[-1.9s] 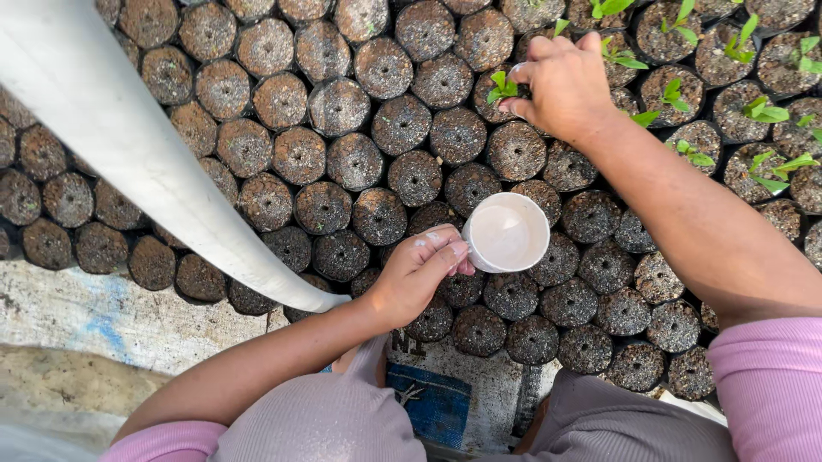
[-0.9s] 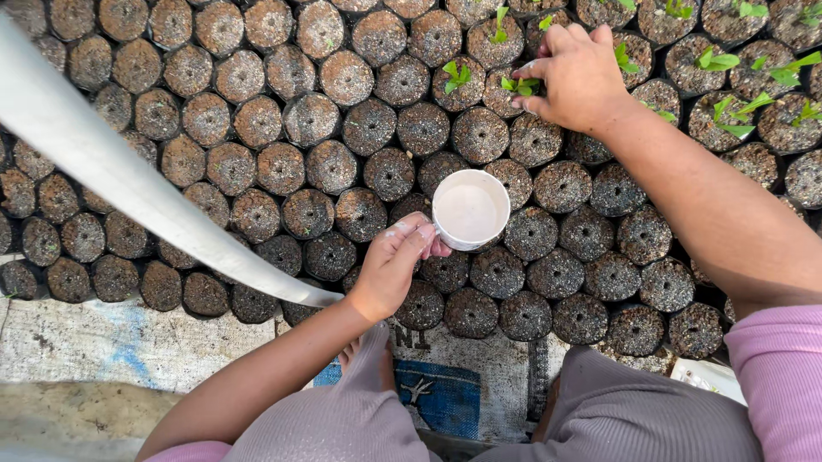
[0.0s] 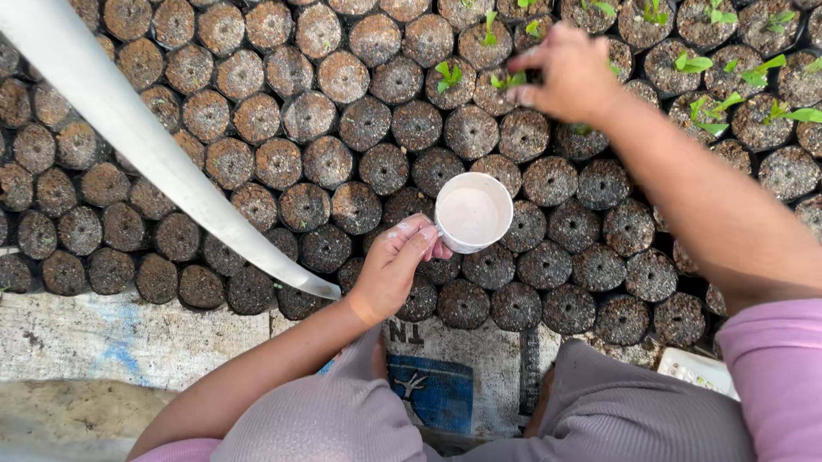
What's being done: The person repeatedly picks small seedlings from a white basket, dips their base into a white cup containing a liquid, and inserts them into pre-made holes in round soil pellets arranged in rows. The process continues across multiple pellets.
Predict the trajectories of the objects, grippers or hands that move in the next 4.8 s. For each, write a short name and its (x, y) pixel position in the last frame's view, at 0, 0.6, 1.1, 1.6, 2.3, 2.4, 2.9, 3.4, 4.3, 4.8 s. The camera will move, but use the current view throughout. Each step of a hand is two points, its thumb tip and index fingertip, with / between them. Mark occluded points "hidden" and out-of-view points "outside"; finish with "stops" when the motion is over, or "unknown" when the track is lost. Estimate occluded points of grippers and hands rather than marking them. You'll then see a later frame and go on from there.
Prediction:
white cup with handle: (473, 210) (488, 216) (498, 211) (502, 204) (505, 223) (503, 222) (509, 215) (518, 206) (513, 219) (516, 212)
left hand: (430, 231)/(432, 253) (445, 235)/(451, 254) (455, 227)/(460, 247) (460, 221)/(463, 241) (460, 237)/(461, 258) (460, 239)/(463, 257) (466, 231)/(472, 249) (475, 221)/(481, 238) (471, 233)/(470, 254) (476, 226)/(480, 243)
right hand: (511, 94)/(511, 60) (555, 109)/(560, 77) (549, 110)/(558, 84) (546, 108)/(556, 89) (584, 155)/(603, 106) (583, 156)/(597, 117) (578, 159)/(596, 133) (575, 158)/(589, 142) (623, 143)/(643, 111) (626, 144)/(639, 118)

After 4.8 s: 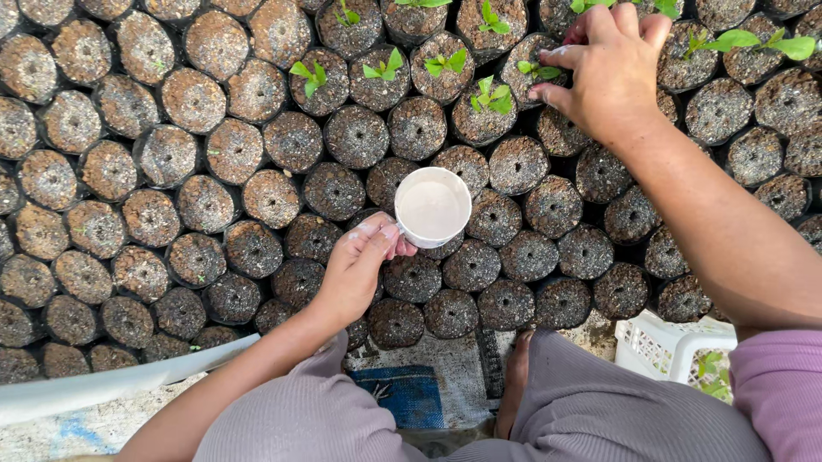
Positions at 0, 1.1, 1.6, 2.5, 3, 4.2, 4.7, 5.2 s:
white cup with handle: (432, 207) (424, 222) (433, 222) (432, 208) (477, 190) (662, 184) (619, 204) (592, 204)
left hand: (391, 231)/(399, 248) (381, 249)/(386, 271) (389, 247)/(391, 270) (389, 234)/(391, 256) (429, 217)/(428, 245) (609, 209)/(613, 231) (569, 231)/(577, 254) (546, 238)/(559, 253)

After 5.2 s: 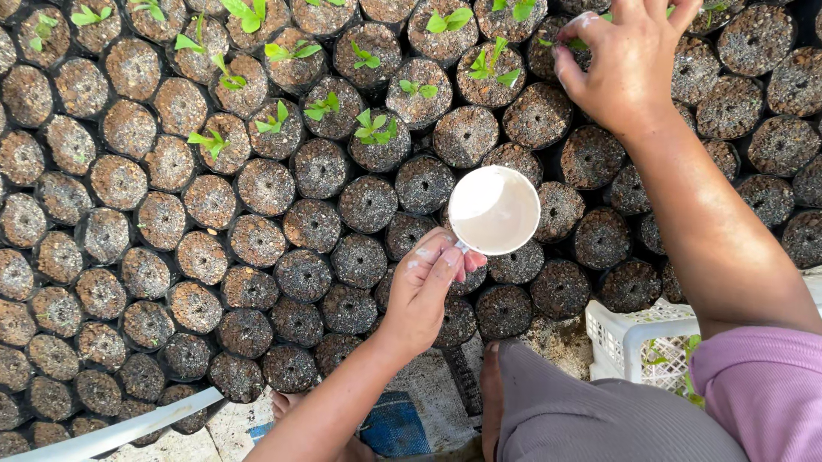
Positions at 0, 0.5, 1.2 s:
white cup with handle: (495, 210) (495, 193) (529, 180)
left hand: (454, 252)/(474, 264) (457, 240)/(475, 253) (488, 225)/(506, 237)

